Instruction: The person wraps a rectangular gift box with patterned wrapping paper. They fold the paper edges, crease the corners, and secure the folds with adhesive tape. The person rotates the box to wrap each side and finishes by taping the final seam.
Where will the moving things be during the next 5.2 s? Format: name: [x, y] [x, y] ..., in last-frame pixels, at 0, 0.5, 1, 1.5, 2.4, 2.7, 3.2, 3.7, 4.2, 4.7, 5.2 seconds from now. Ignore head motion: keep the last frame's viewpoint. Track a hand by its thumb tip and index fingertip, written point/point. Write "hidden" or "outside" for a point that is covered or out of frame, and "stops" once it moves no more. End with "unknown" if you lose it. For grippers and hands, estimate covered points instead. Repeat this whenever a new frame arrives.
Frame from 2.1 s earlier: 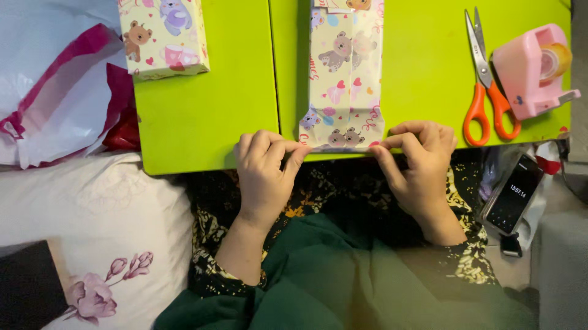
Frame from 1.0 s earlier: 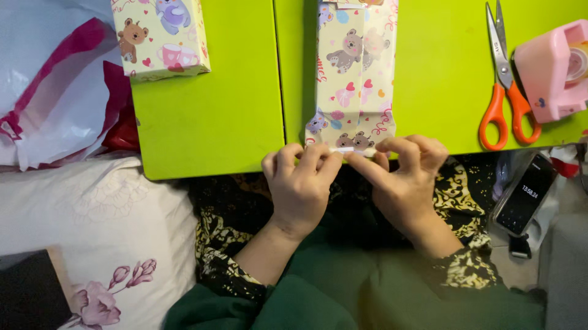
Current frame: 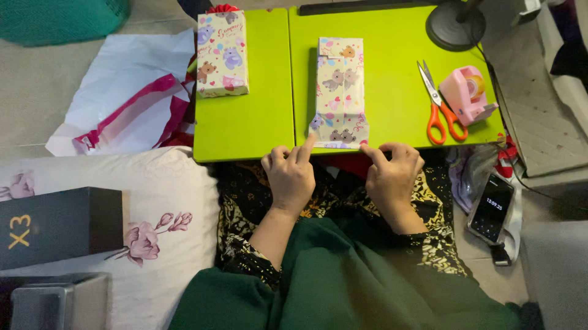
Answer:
partly wrapped gift box in teddy bear paper: [340, 89] [338, 92] [341, 90] [340, 95] [316, 113] [337, 120] [343, 118] stops
left hand: [304, 161]/[311, 136] [316, 160]/[320, 142] [319, 158]/[322, 143] [326, 162]/[323, 149] [263, 104]/[306, 117] [315, 123]/[336, 123] [322, 178]/[311, 165] [318, 173]/[315, 166] [317, 170]/[314, 164] [316, 170]/[314, 162] [318, 165]/[315, 167]
right hand: [376, 167]/[364, 148] [355, 159]/[353, 145] [360, 157]/[356, 144] [351, 154]/[355, 138] [331, 138]/[323, 130] [365, 118]/[347, 122] [369, 175]/[373, 166] [364, 177]/[365, 166] [362, 171]/[364, 163] [363, 173]/[365, 167] [367, 165]/[365, 167]

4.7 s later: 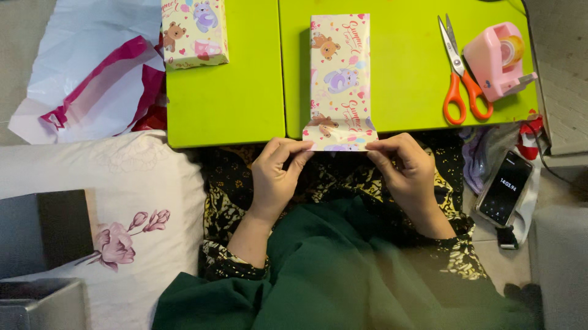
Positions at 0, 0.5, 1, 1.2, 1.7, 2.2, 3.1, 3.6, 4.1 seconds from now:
left hand: [311, 152]/[309, 142] [314, 145]/[311, 146] [326, 165]/[324, 153] [333, 165]/[332, 152] [328, 163]/[325, 156] [318, 157]/[313, 157] [315, 149]/[293, 142] [319, 146]/[295, 138] [332, 148]/[299, 120]
right hand: [371, 153]/[373, 146] [376, 144]/[373, 145] [362, 159]/[362, 147] [350, 167]/[349, 154] [356, 161]/[358, 157] [371, 157]/[372, 152] [348, 162]/[349, 148] [347, 153]/[343, 147] [342, 152]/[341, 146]

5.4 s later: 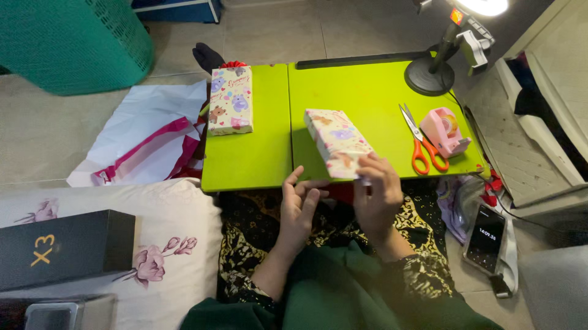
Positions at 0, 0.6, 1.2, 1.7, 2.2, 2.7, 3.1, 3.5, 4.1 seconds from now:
left hand: [315, 191]/[301, 168] [315, 196]/[305, 173] [316, 199]/[317, 185] [316, 196]/[317, 190] [323, 201]/[329, 190] [321, 197]/[317, 192] [319, 194]/[317, 196] [319, 193]/[315, 198] [317, 190]/[306, 188]
right hand: [358, 172]/[363, 169] [339, 194]/[336, 184] [362, 192]/[363, 184] [361, 197]/[360, 190] [343, 201]/[338, 194] [358, 200]/[362, 194] [363, 199]/[364, 198] [362, 197]/[367, 197] [362, 194]/[370, 192]

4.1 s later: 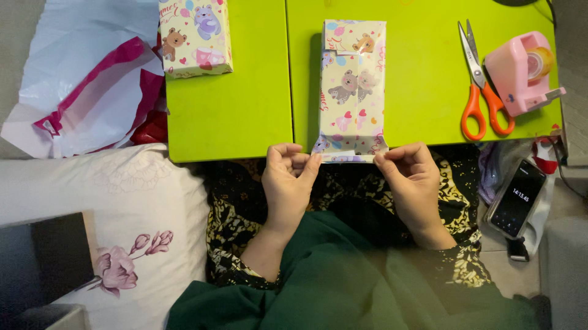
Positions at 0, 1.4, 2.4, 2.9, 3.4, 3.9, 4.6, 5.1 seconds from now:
left hand: [318, 154]/[301, 149] [322, 158]/[316, 163] [322, 153]/[315, 159] [326, 149]/[317, 156] [320, 149]/[313, 152] [318, 149]/[310, 152] [320, 149]/[311, 152] [318, 151]/[299, 142]
right hand: [379, 158]/[390, 155] [376, 162]/[381, 160] [378, 161]/[380, 160] [383, 156]/[394, 148] [384, 156]/[382, 150] [376, 160]/[374, 152] [374, 163]/[374, 153] [380, 157]/[394, 140]

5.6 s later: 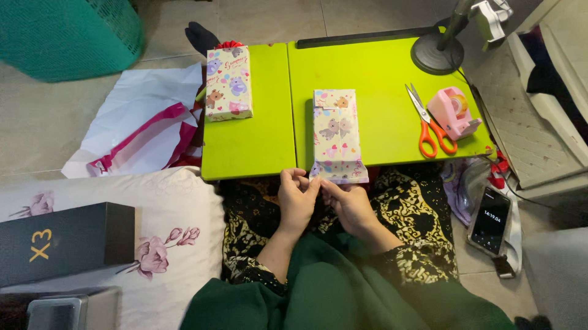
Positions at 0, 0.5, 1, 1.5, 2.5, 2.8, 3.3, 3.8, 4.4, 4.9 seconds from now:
left hand: [318, 177]/[303, 172] [319, 178]/[303, 171] [320, 180]/[308, 171] [322, 179]/[310, 170] [323, 176]/[327, 183] [330, 181]/[329, 188] [324, 179]/[324, 187] [323, 180]/[323, 183] [325, 182]/[327, 181] [325, 180]/[328, 179]
right hand: [327, 181]/[323, 181] [363, 178]/[360, 176] [361, 181]/[365, 170] [362, 183]/[360, 176] [352, 184]/[346, 185] [340, 183]/[337, 184] [372, 176]/[364, 176] [364, 177]/[368, 171] [358, 181]/[358, 180] [358, 180]/[357, 178]

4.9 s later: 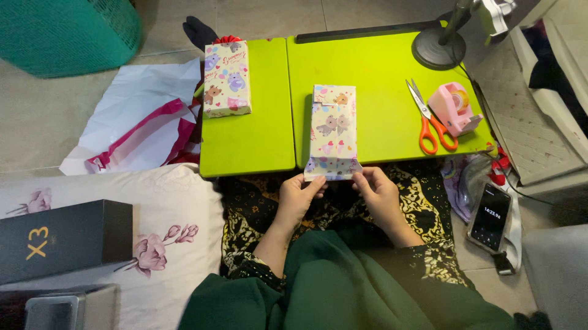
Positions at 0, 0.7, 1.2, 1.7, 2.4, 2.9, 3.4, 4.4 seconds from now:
partly wrapped gift box in teddy bear paper: [334, 129] [334, 130] [333, 129] [334, 131] [335, 130] [336, 131] [329, 126] [323, 140]
left hand: [323, 177]/[326, 176] [323, 178]/[325, 178] [324, 178]/[326, 177] [327, 179]/[328, 177] [328, 186]/[322, 179] [328, 180]/[328, 176] [311, 168]/[312, 163] [311, 183]/[307, 176]
right hand: [356, 176]/[356, 175] [352, 178]/[348, 183] [352, 178]/[347, 180] [348, 183]/[343, 177] [352, 179]/[347, 174] [352, 179]/[347, 173] [350, 181]/[349, 173] [346, 190]/[344, 165]

